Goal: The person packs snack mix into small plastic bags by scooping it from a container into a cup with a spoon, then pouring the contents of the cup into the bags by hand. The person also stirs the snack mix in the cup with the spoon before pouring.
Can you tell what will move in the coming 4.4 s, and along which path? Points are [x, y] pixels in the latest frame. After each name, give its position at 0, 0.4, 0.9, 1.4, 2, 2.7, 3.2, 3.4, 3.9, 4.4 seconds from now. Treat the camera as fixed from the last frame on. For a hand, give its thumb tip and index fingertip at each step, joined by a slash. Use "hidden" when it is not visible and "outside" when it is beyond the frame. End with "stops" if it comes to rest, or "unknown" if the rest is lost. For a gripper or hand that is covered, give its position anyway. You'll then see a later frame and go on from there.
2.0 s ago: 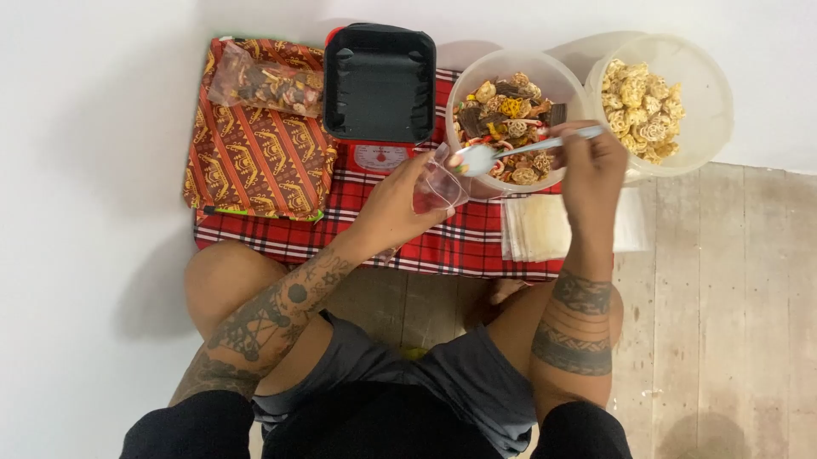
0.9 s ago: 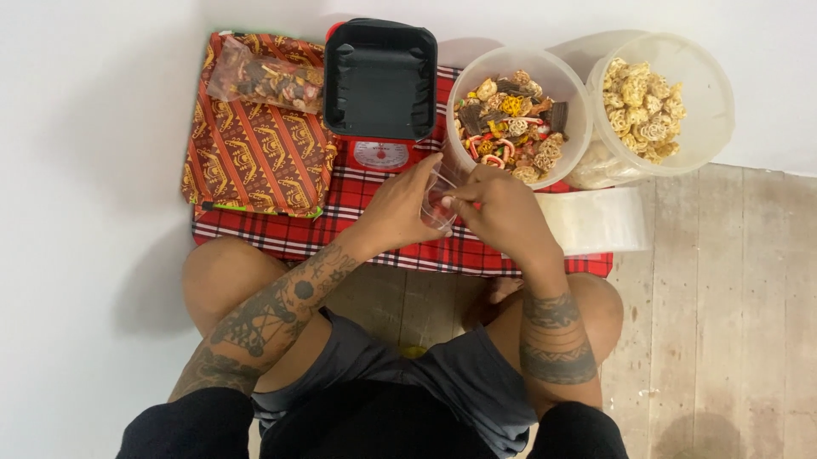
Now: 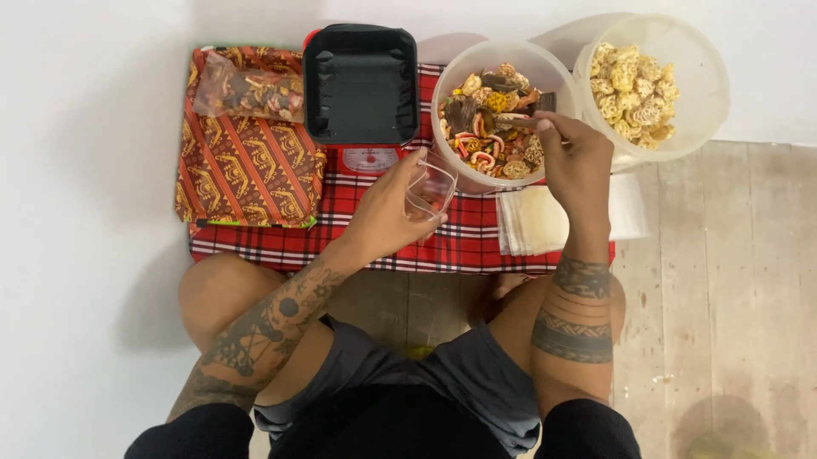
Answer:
metal spoon: [521, 120] [539, 128] [525, 123] [533, 128] [499, 151] [436, 195] [446, 192] [447, 188] [449, 185] [439, 185]
left hand: [446, 224]/[426, 150] [448, 209]/[422, 139] [449, 208]/[423, 138] [435, 218]/[427, 145] [433, 216]/[420, 149] [434, 225]/[427, 171] [427, 219]/[421, 167] stops
right hand: [546, 126]/[535, 118] [593, 122]/[580, 119] [569, 114]/[555, 111] [593, 114]/[578, 114] [562, 125]/[546, 125] [435, 202]/[429, 193] [454, 199]/[444, 191] [447, 197]/[447, 188] [456, 191]/[457, 166] [445, 189]/[436, 186]

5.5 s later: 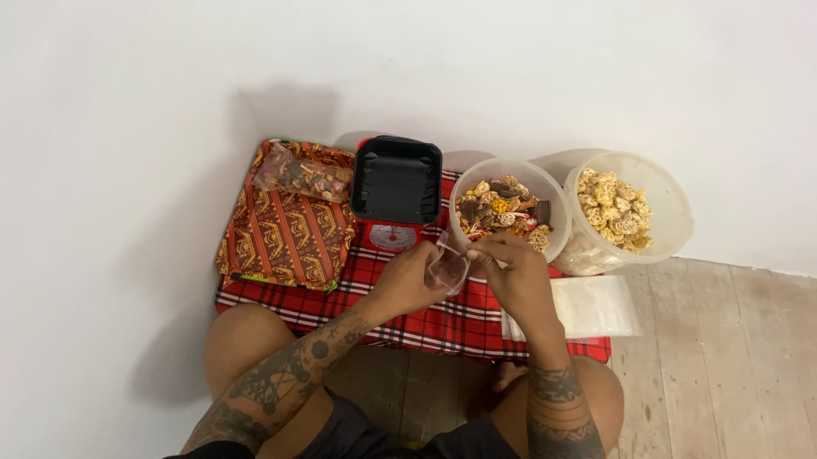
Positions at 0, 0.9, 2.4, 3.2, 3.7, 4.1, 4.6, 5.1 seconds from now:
clear zip bag being filled with snack mix: [447, 268] [463, 264] [453, 267] [438, 249] [392, 217] [394, 220] [412, 231] [424, 242]
metal spoon: [465, 258] [490, 251] [482, 249] [597, 201] [522, 211] [553, 188] [518, 198] [543, 187]
left hand: [447, 291]/[435, 262] [447, 305]/[450, 268] [442, 294]/[440, 261] [447, 258]/[446, 245] [371, 197]/[411, 210] [355, 196]/[411, 215] [382, 208]/[422, 226] [400, 216]/[424, 233]
right hand: [470, 256]/[465, 252] [540, 241]/[537, 236] [518, 240]/[515, 235] [670, 202]/[665, 200] [526, 199]/[530, 211] [574, 189]/[573, 181] [531, 196]/[526, 196] [562, 181]/[554, 179]

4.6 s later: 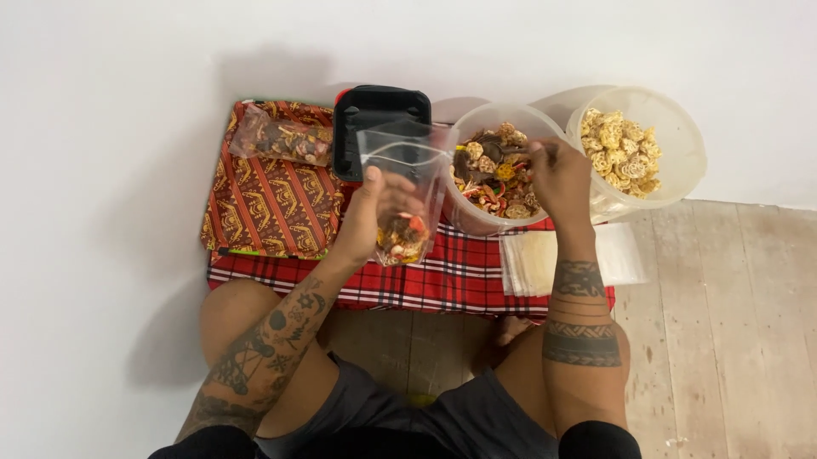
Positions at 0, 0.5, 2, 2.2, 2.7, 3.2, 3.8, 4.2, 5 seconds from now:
clear zip bag being filled with snack mix: [403, 194] [418, 205] [426, 232] [427, 225] [422, 218] [426, 230] [427, 237] [425, 245] [426, 237]
metal spoon: [517, 152] [544, 137] [507, 161] [462, 194] [455, 195] [460, 198] [466, 191] [451, 216] [467, 194]
left hand: [369, 169]/[415, 188] [390, 178]/[417, 195] [425, 192]/[433, 218] [423, 193]/[430, 227] [413, 190]/[430, 215] [412, 191]/[424, 226] [415, 196]/[432, 222] [424, 202]/[417, 250] [420, 194]/[430, 238]
right hand: [530, 149]/[525, 150] [565, 129]/[555, 128] [541, 141]/[532, 146] [483, 180]/[479, 173] [475, 186]/[473, 179] [483, 188]/[477, 184] [495, 176]/[491, 171] [460, 211]/[452, 204] [495, 177]/[492, 171]

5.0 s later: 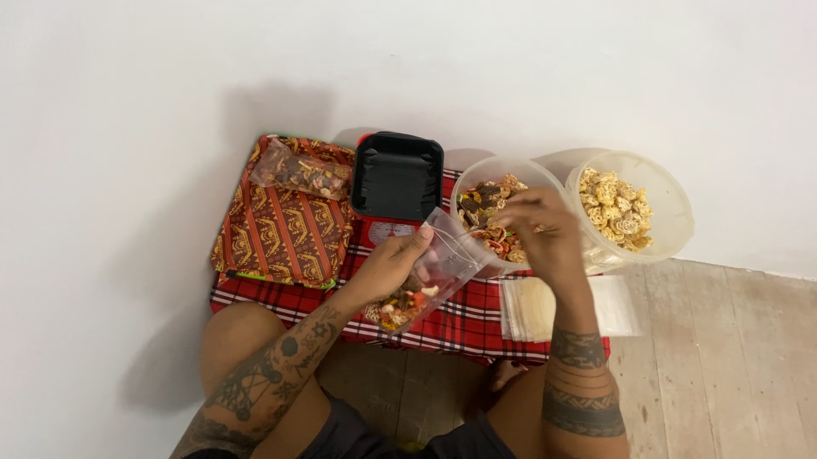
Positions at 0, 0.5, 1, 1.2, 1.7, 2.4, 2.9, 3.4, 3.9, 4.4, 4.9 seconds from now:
clear zip bag being filled with snack mix: [429, 272] [431, 276] [431, 270] [431, 269] [415, 244] [386, 225] [390, 233] [414, 261] [429, 267] [425, 264] [429, 276]
metal spoon: [470, 233] [474, 233] [496, 224] [549, 203] [545, 203] [534, 175] [513, 194] [539, 193] [517, 208] [484, 226] [472, 232]
left hand: [427, 231]/[432, 273] [426, 233]/[426, 272] [427, 231]/[425, 266] [427, 231]/[430, 260] [387, 207]/[417, 216] [351, 200]/[386, 202] [361, 207]/[389, 210] [398, 224]/[415, 237] [423, 232]/[432, 248] [418, 224]/[432, 240] [411, 228]/[433, 262]
right hand: [497, 219]/[495, 214] [497, 219]/[493, 214] [531, 203]/[529, 204] [613, 176]/[609, 182] [588, 184]/[577, 180] [562, 178]/[558, 172] [533, 188]/[522, 197] [578, 184]/[560, 184] [549, 190]/[537, 192] [523, 205]/[521, 194] [512, 213]/[505, 209]

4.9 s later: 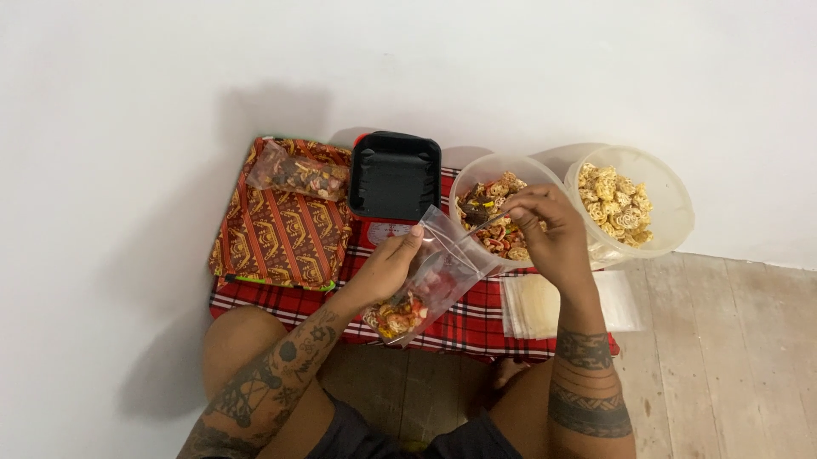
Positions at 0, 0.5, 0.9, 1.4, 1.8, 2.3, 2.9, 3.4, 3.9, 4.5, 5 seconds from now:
clear zip bag being filled with snack mix: [428, 278] [422, 278] [419, 271] [424, 264] [421, 262] [469, 208] [454, 226] [423, 193] [429, 198] [433, 200] [439, 208]
metal spoon: [470, 232] [457, 240] [446, 248] [435, 254] [427, 256] [494, 198] [470, 228] [609, 165] [533, 205] [565, 202] [585, 197]
left hand: [408, 230]/[431, 263] [404, 230]/[417, 270] [406, 222]/[421, 266] [405, 219]/[411, 263] [408, 218]/[423, 249] [429, 235]/[415, 204] [381, 198]/[391, 208] [360, 191]/[385, 192] [365, 177]/[380, 197] [368, 183]/[377, 195] [375, 199]/[383, 198]
right hand: [510, 212]/[503, 208] [481, 224]/[477, 219] [467, 241]/[463, 235] [461, 244]/[456, 236] [461, 228]/[456, 229] [561, 182]/[557, 184] [516, 217]/[514, 213] [686, 184]/[676, 177] [551, 205]/[551, 203] [613, 189]/[604, 187] [654, 187]/[639, 182]

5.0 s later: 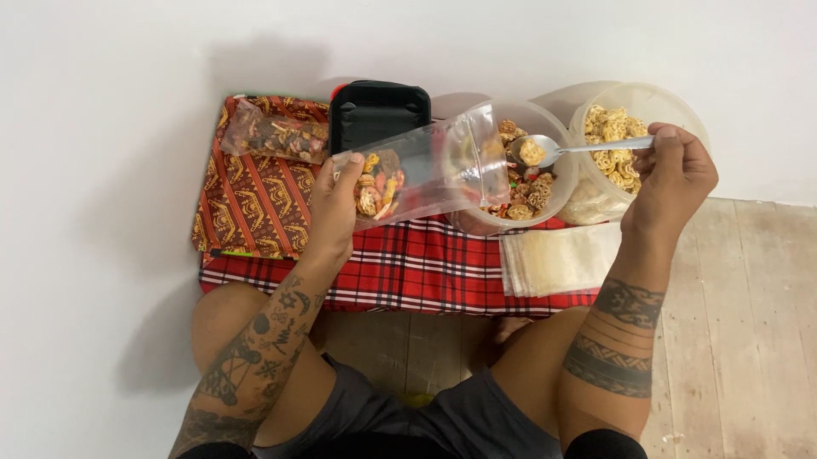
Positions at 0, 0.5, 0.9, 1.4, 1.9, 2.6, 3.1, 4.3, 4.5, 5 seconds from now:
clear zip bag being filled with snack mix: [428, 168] [435, 177] [435, 169] [441, 184] [438, 173] [452, 191] [449, 193] [427, 224] [426, 223] [419, 223]
metal spoon: [590, 148] [512, 152] [489, 161] [472, 183] [454, 182] [463, 181] [464, 192] [435, 207] [457, 197] [450, 201]
left hand: [356, 161]/[365, 159] [371, 161]/[374, 160] [357, 156]/[369, 166] [362, 162]/[373, 169] [365, 160]/[375, 166] [381, 166]/[389, 172] [384, 168]/[388, 168] [439, 262]/[422, 181] [434, 256]/[419, 181] [444, 246]/[418, 184]
right hand: [669, 134]/[652, 128] [569, 129]/[555, 138] [558, 156]/[556, 148] [521, 177]/[521, 171] [500, 183]/[492, 186] [514, 178]/[514, 177] [503, 182]/[497, 186] [448, 192]/[443, 196] [501, 179]/[493, 181] [451, 203]/[441, 204]

